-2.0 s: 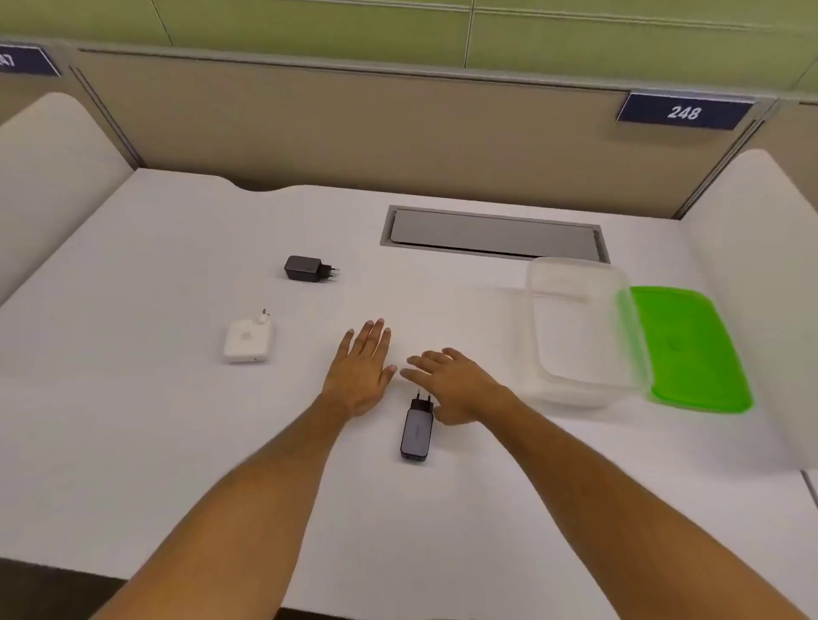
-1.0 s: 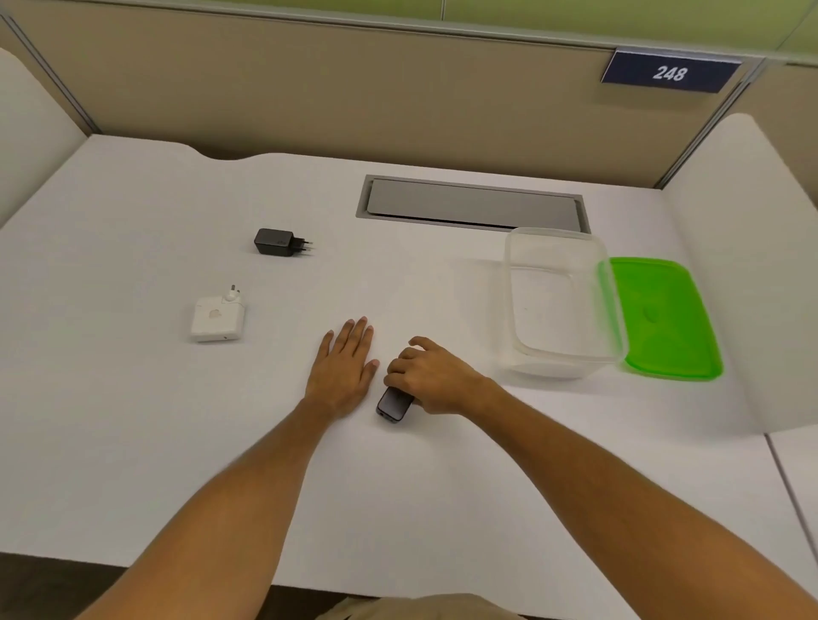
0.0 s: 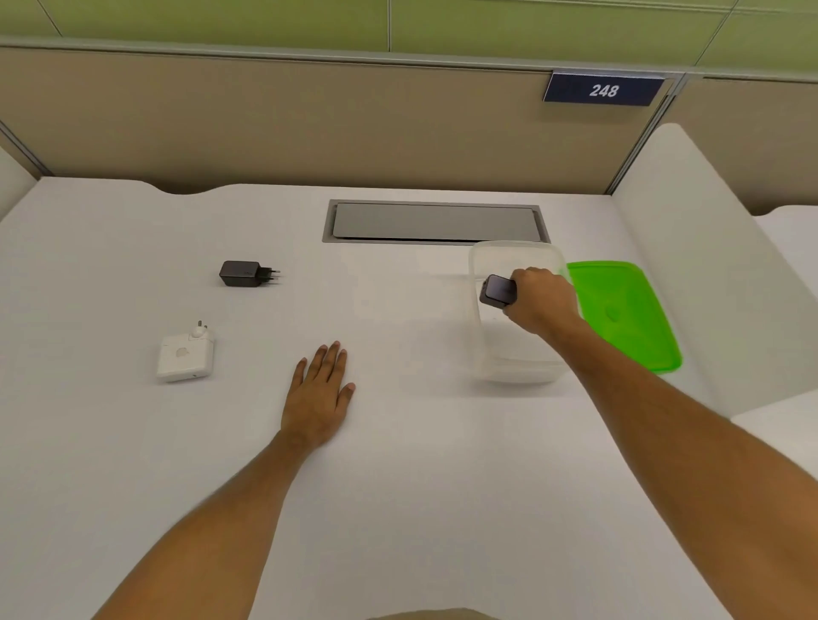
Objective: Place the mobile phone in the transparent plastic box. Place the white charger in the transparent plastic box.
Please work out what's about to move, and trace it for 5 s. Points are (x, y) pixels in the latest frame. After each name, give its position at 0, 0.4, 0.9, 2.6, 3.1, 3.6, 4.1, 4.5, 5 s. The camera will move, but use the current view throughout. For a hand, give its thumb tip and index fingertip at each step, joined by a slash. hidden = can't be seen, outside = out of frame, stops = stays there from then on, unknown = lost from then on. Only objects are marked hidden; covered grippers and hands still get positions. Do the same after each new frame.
blue-grey charger: (501, 291) (499, 334) (498, 346) (507, 347) stops
white square charger: (185, 357) (185, 357) (185, 357) (173, 358) (182, 347) (291, 262) (452, 219) (516, 268) (509, 302)
right hand: (518, 304)/(521, 292) (518, 343)/(519, 324) (510, 359)/(510, 336) (191, 382)/(181, 333) (202, 364)/(195, 319) (298, 286)/(309, 236) (449, 248)/(481, 214) (506, 290)/(538, 274) (508, 326)/(528, 303)

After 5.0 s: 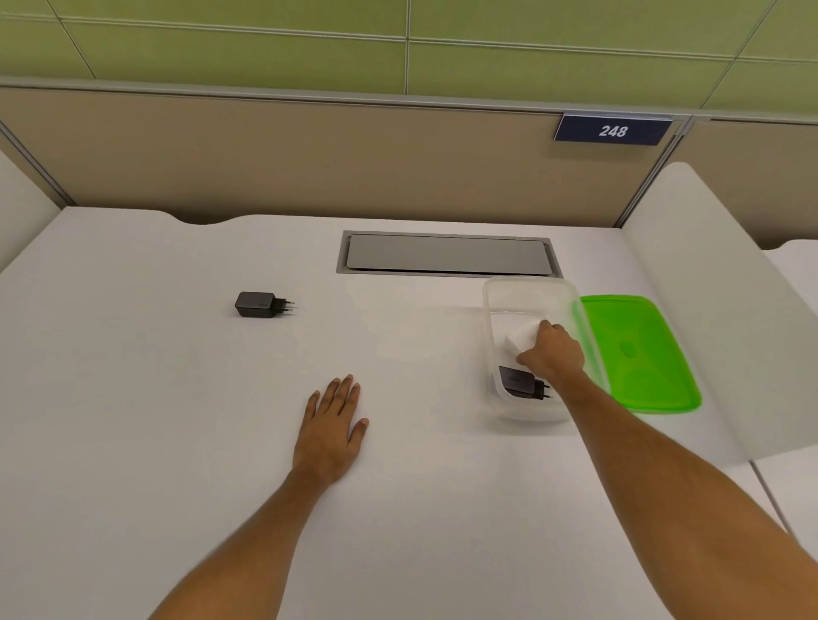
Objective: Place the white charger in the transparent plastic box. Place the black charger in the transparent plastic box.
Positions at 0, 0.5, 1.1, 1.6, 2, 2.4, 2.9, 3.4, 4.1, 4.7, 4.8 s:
white square charger: (524, 337) (534, 350) stops
black charger: (258, 304) (258, 304) (258, 304) (252, 303) (248, 304) (261, 300) (348, 254) (500, 257) (503, 322) (499, 332) (499, 332)
right hand: (523, 361)/(543, 338) (510, 293)/(525, 279) (313, 308)/(312, 291) (272, 323)/(267, 299) (260, 316)/(254, 289) (273, 302)/(274, 289) (360, 265)/(366, 258) (502, 265)/(511, 276) (503, 316)/(517, 328) (559, 303)/(559, 296) (586, 308)/(585, 298)

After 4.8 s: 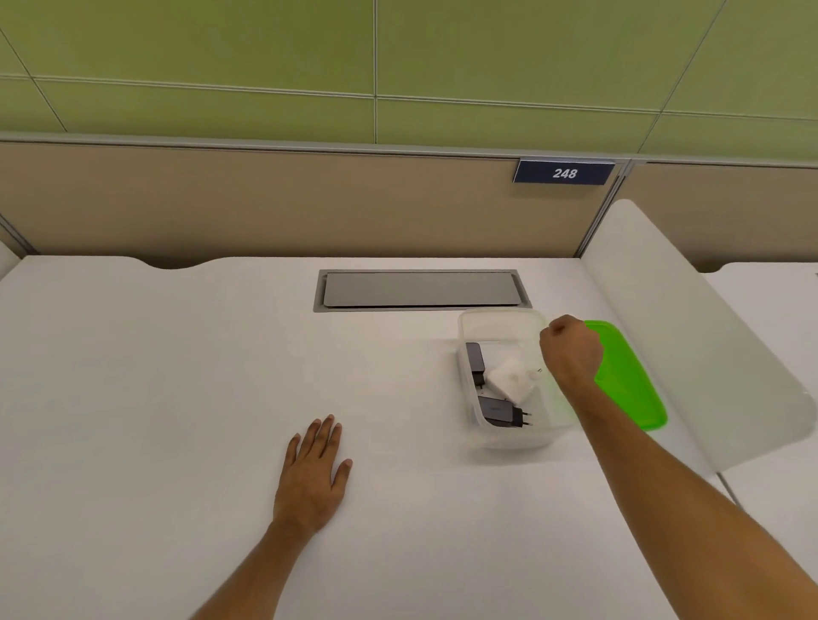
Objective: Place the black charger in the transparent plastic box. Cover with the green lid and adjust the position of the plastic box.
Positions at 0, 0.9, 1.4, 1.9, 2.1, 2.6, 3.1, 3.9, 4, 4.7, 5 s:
green plastic lid: (620, 376) (593, 371) (596, 361) (629, 291) (617, 298) (512, 348) (495, 363) (481, 375) stops
left hand: (342, 456)/(332, 427) (347, 459)/(334, 425) (366, 434)/(352, 401) (431, 372)/(418, 340) (458, 341)/(444, 314) (479, 310)/(480, 309) (476, 321)/(462, 302) (474, 316)/(459, 307) (474, 316)/(460, 307) (459, 319)/(463, 308) (455, 318)/(457, 307)
right hand: (556, 336)/(553, 327) (586, 435)/(594, 422) (608, 409)/(618, 407) (702, 330)/(714, 326) (713, 327)/(723, 328) (605, 382)/(607, 375) (572, 398)/(576, 388) (572, 381)/(581, 392) (573, 372)/(577, 392) (552, 348)/(559, 344) (551, 340)/(559, 336)

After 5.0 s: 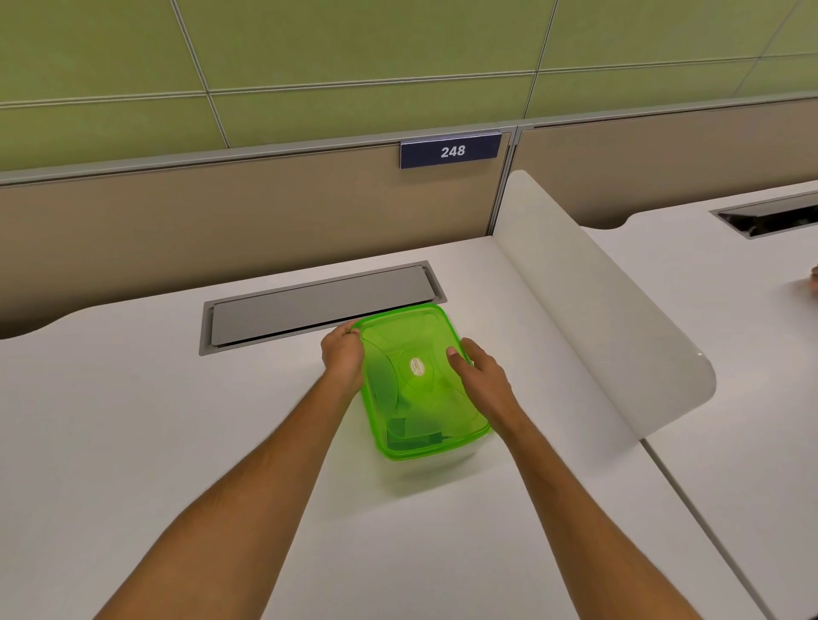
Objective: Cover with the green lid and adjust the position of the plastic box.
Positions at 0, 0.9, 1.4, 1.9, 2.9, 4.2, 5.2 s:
left hand: (354, 337)/(357, 322) (357, 321)/(364, 326) (357, 322)/(363, 330) (351, 331)/(362, 330) (365, 370)/(362, 393) (355, 411)/(366, 431) (355, 315)/(359, 325)
right hand: (450, 348)/(464, 337) (465, 358)/(472, 349) (461, 360)/(475, 368) (456, 361)/(471, 366) (471, 364)/(488, 390) (458, 384)/(480, 397) (433, 301)/(444, 316)

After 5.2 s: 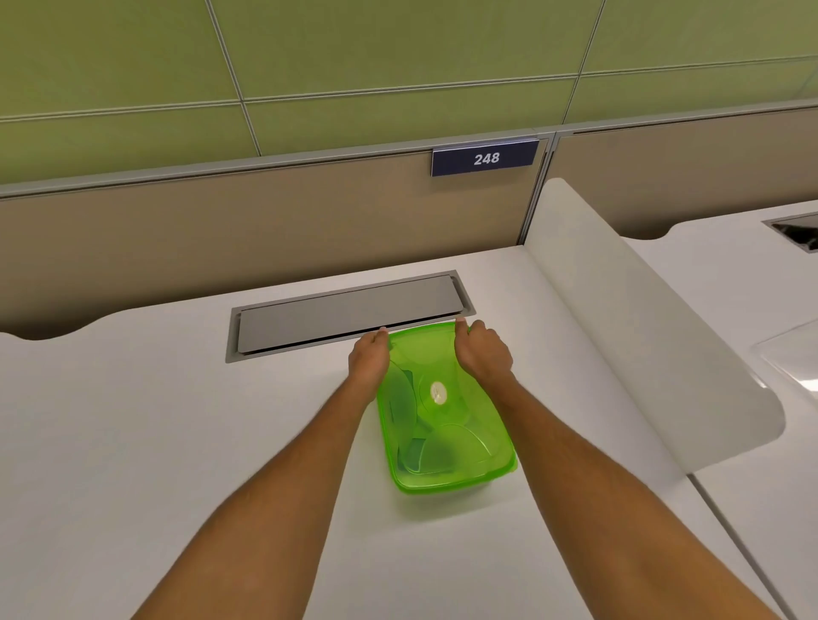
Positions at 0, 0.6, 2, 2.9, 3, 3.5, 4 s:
blue-grey charger: (426, 456) (426, 456) (426, 456) (402, 440) (396, 434) (380, 417) (379, 411)
black charger: (401, 398) (401, 398) (401, 398) (342, 429) (337, 431) (321, 438) (319, 437)
green plastic lid: (441, 403) (443, 403) (440, 403) (377, 403) (365, 399) (341, 395) (339, 394)
transparent plastic box: (442, 421) (445, 418) (442, 420) (379, 421) (368, 420) (345, 421) (343, 420)
left hand: (382, 329)/(386, 339) (383, 329)/(390, 348) (385, 338)/(391, 345) (291, 396)/(294, 406) (276, 404)/(282, 417) (259, 439)/(264, 450) (265, 446)/(262, 454)
right hand: (464, 317)/(473, 331) (458, 308)/(460, 325) (483, 445)/(490, 459) (448, 363)/(445, 385) (436, 351)/(436, 376) (391, 327)/(406, 347) (393, 334)/(400, 357)

